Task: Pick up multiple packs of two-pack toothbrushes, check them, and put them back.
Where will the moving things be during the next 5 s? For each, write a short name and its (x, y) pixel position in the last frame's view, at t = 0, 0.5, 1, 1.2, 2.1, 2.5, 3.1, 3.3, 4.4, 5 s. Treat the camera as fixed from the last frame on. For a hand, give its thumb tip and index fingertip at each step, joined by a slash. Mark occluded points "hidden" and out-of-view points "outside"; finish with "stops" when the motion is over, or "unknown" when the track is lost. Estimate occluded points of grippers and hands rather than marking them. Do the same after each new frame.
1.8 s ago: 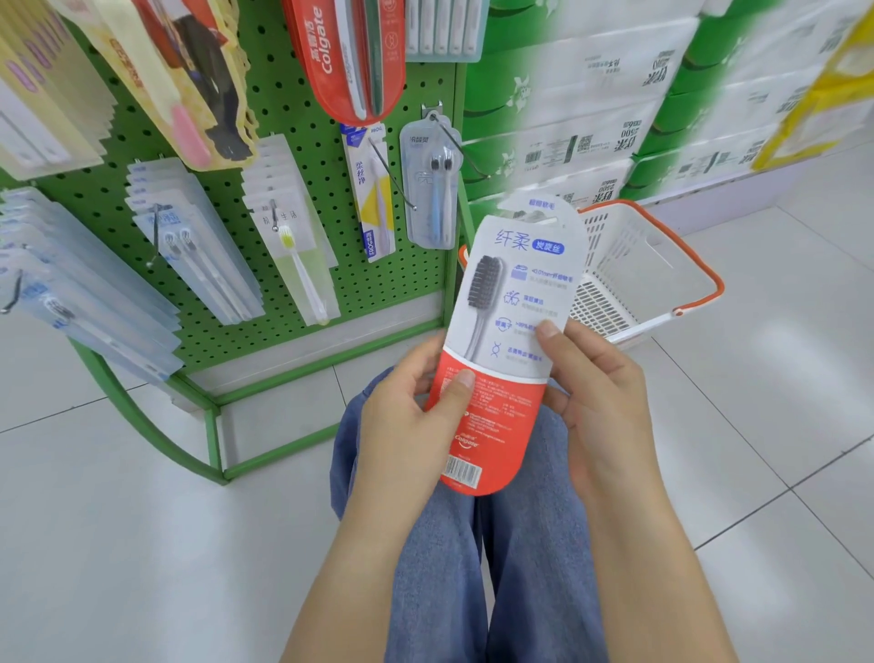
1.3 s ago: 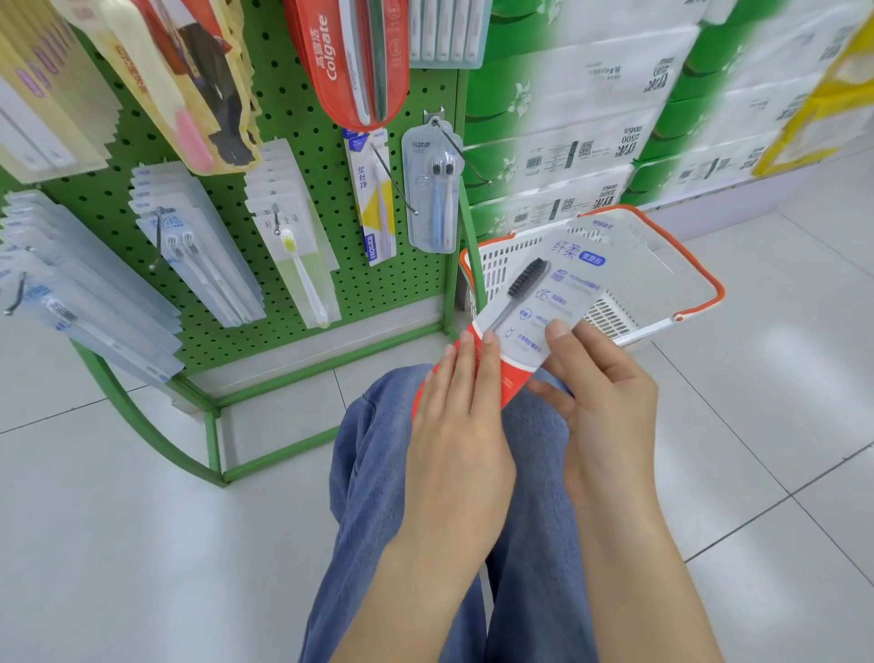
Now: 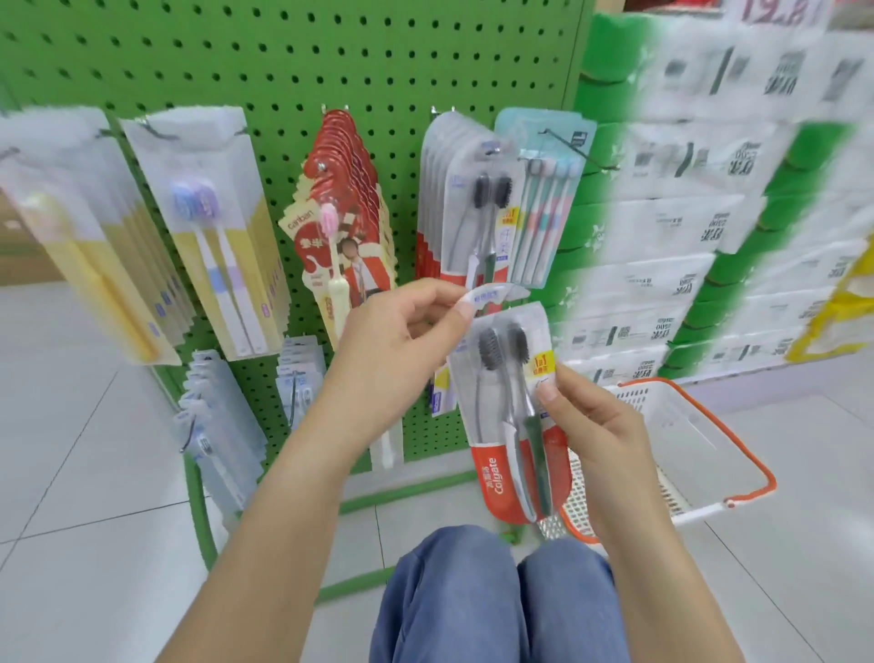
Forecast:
red and white Colgate toothbrush two-pack: (508, 407) (420, 228) (387, 150) (399, 159) (396, 186) (397, 204) (407, 190) (405, 193) hidden hidden
left hand: (469, 301)/(485, 301) (408, 78)/(402, 118) (360, 2)/(346, 27) (377, 44)/(375, 52) (392, 104)/(384, 112) (412, 125)/(390, 122) (420, 111)/(407, 109) (425, 115)/(415, 111) (493, 152)/(501, 133) (448, 130)/(464, 79)
right hand: (539, 388)/(524, 362) (564, 221)/(541, 217) (530, 119)/(507, 116) (505, 74)/(490, 87) (455, 68)/(436, 120) (450, 70)/(433, 123) (455, 59)/(446, 104) (466, 42)/(454, 84) (507, 168)/(500, 132) (511, 147)/(506, 115)

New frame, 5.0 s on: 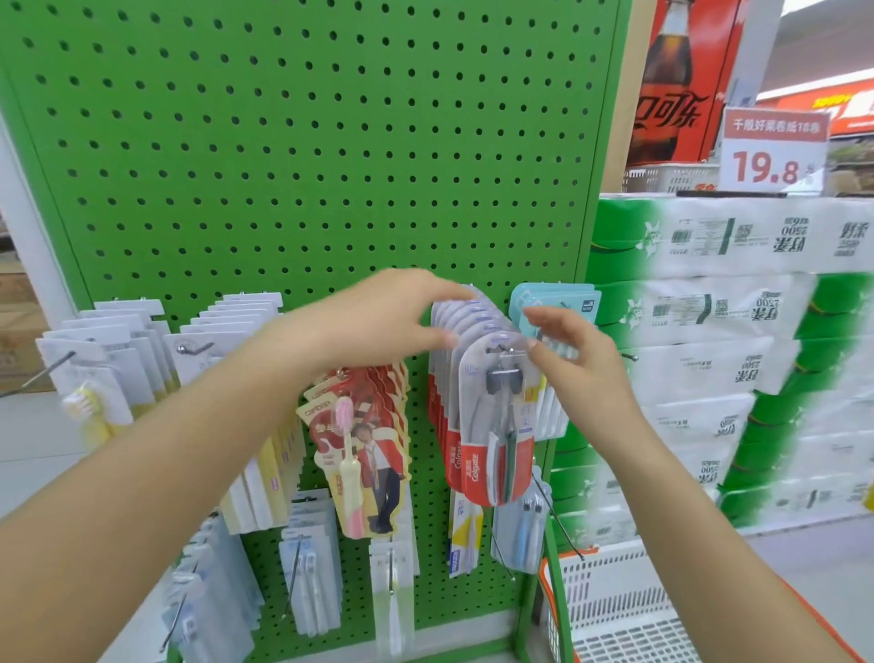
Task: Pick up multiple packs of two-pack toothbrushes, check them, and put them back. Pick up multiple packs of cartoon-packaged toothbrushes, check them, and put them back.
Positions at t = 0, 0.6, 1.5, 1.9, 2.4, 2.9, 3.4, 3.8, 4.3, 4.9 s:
red and yellow cartoon toothbrush pack: (359, 448) (365, 454) outside outside outside outside (477, 647) (448, 640) (460, 660) outside
left hand: (462, 334)/(478, 284) (332, 406)/(333, 350) (394, 585)/(409, 583) (428, 614)/(435, 633) (459, 659)/(463, 662) (445, 640)/(429, 592) outside/(456, 633) outside/(456, 641) outside (456, 662)/outside
right hand: (525, 340)/(518, 313) (363, 395)/(369, 379) (436, 577)/(427, 585) (459, 599)/(450, 613) (496, 602)/(486, 611) (472, 615)/(466, 637) (473, 606)/(463, 623) (470, 600)/(468, 587) (462, 618)/(460, 588) (462, 594)/(458, 596)

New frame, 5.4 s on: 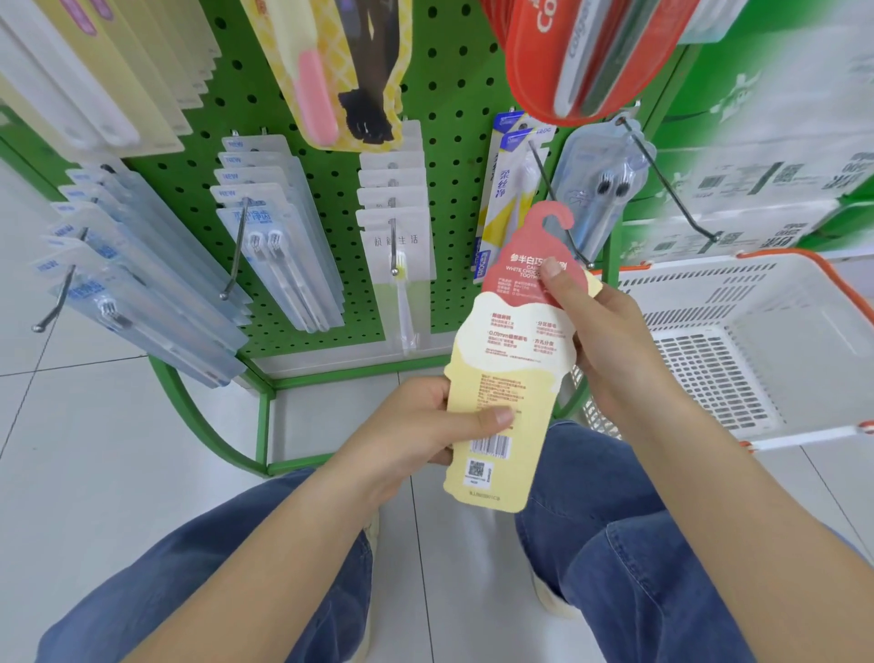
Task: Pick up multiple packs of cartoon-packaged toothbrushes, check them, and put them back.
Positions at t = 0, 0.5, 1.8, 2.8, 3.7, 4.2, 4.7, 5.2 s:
red and yellow cartoon toothbrush pack: (515, 362) (479, 325) (465, 316) (355, 77) (341, 57) (354, 58) (330, 10) (329, 5)
red and yellow cartoon toothbrush pack: hidden hidden hidden hidden outside hidden hidden (558, 611)
left hand: (509, 418)/(516, 407) (480, 379)/(482, 371) (456, 440)/(453, 416) outside outside outside outside (511, 515)/(522, 467)
right hand: (542, 263)/(525, 281) (476, 348)/(471, 331) (495, 313)/(496, 307) unknown

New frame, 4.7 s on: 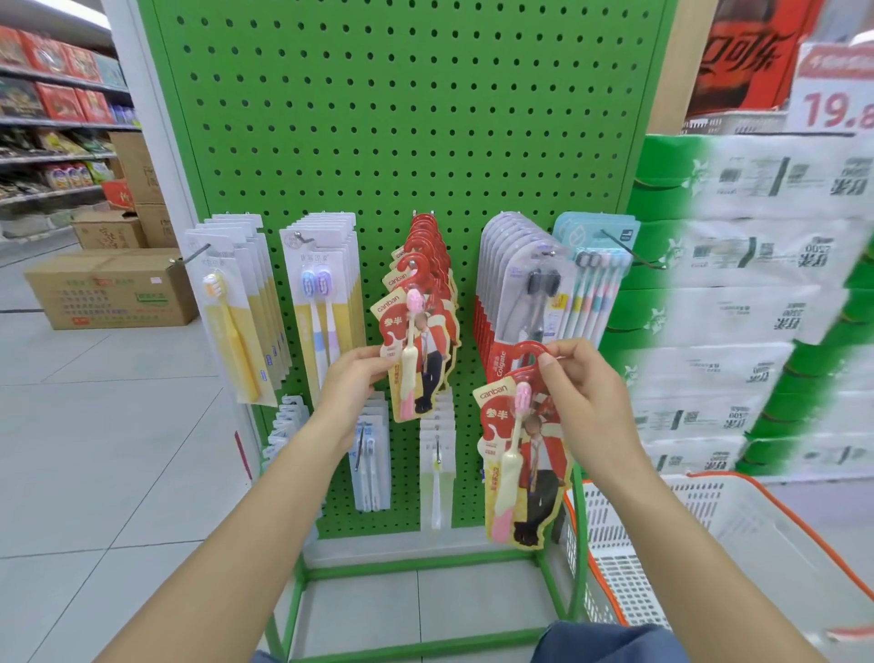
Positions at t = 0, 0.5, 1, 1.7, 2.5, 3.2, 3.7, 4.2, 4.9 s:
red and yellow cartoon toothbrush pack: (524, 451) (508, 604) outside outside (537, 646) (555, 652) (533, 631) (531, 622) (556, 640)
left hand: (395, 360)/(394, 347) (488, 556)/(494, 542) (493, 623)/(486, 626) (506, 609)/(504, 599) outside outside (486, 656)/(502, 658) outside/(497, 645) outside/(497, 635)
right hand: (541, 353)/(536, 363) (544, 497)/(538, 502) (518, 632)/(510, 653) (524, 648)/outside (570, 612)/(574, 600) (619, 622)/(593, 599) (554, 640)/(536, 637) (545, 632)/(522, 637) (570, 629)/(557, 656)

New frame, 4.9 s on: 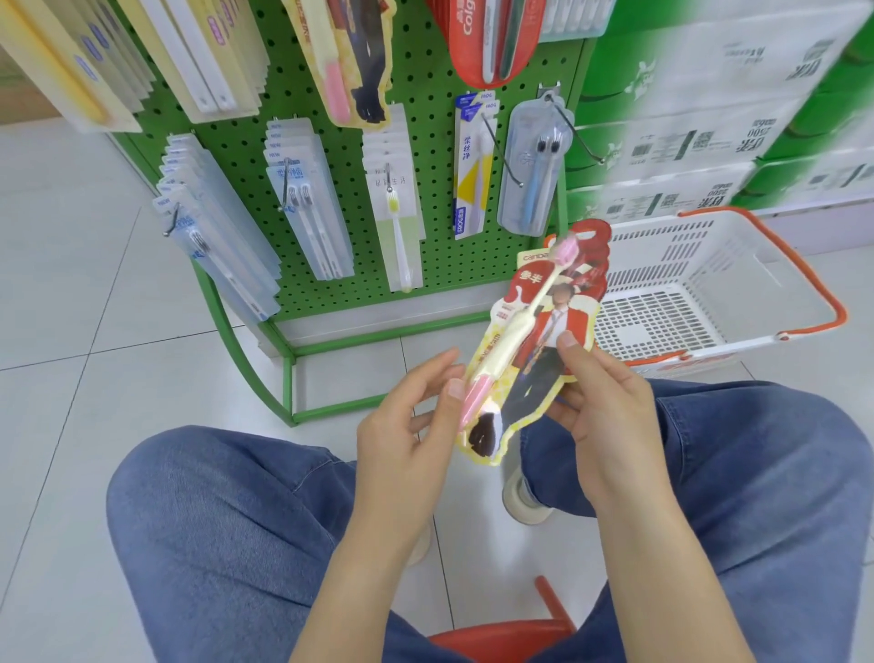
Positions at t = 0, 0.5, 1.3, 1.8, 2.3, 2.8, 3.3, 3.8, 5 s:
red and yellow cartoon toothbrush pack: (537, 342) (521, 345) (505, 342) (493, 349) (482, 367) (491, 408) (513, 362) (488, 375) (426, 168)
left hand: (469, 371)/(468, 347) (458, 400)/(473, 358) (496, 398)/(481, 373) (489, 390)/(483, 380) (460, 365)/(454, 349) (461, 378)/(468, 373) (541, 433)/(481, 332) (508, 421)/(513, 382) (362, 120)/(377, 116)
right hand: (553, 333)/(538, 355) (575, 324)/(544, 320) (528, 351)/(514, 338) (509, 358)/(507, 345) (503, 370)/(493, 354) (520, 357)/(501, 328) (532, 356)/(535, 324) (529, 348)/(538, 314) (472, 130)/(458, 110)

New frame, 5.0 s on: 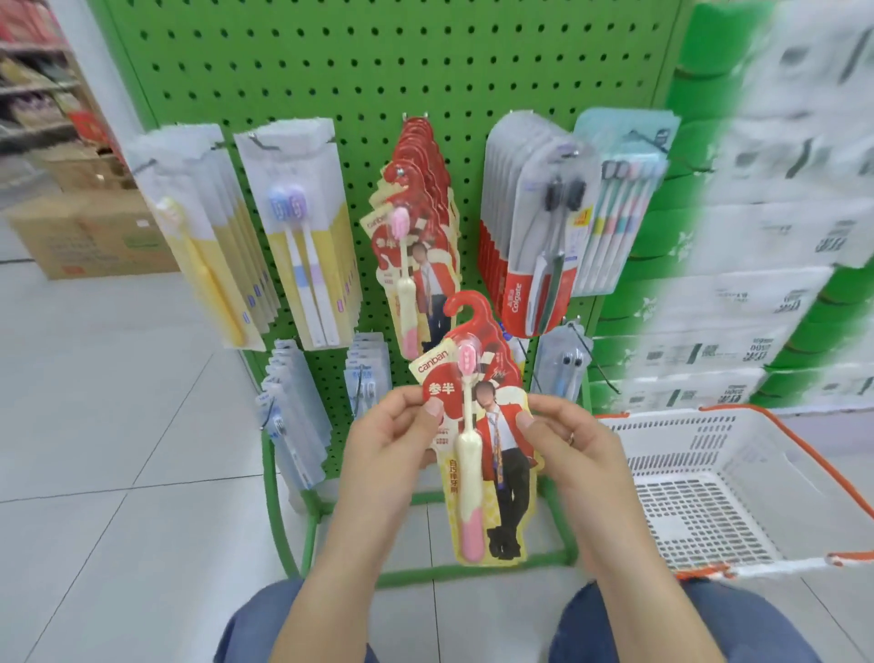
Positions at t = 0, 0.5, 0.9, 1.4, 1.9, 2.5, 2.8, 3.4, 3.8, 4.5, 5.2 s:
red and yellow cartoon toothbrush pack: (414, 273) (414, 273) (431, 292) (426, 301) (428, 308) (432, 289) (425, 304) (423, 302) (419, 309) (423, 283) (422, 292)
red and yellow cartoon toothbrush pack: (482, 440) (489, 304) (495, 258) (463, 257) (457, 273) hidden hidden hidden hidden hidden hidden
red and yellow cartoon toothbrush pack: hidden hidden hidden hidden hidden hidden hidden (449, 233) (467, 256) (537, 400) (530, 508)
left hand: (439, 401)/(450, 402) (390, 260)/(404, 242) (408, 158)/(418, 149) (407, 163)/(396, 149) (412, 179)/(388, 152) (417, 169)/(413, 177) (416, 171)/(417, 178) (414, 170)/(420, 180) (414, 167)/(416, 185) (429, 185)/(417, 192) (508, 439)/(492, 394)
right hand: (517, 415)/(507, 404) (517, 251)/(512, 230) (500, 208)/(482, 190) (463, 211)/(451, 196) (446, 233)/(436, 220) (448, 154)/(430, 134) (420, 149)/(412, 144) (426, 134)/(428, 141) (464, 138)/(469, 149) (552, 282)/(553, 286) (568, 388)/(566, 393)

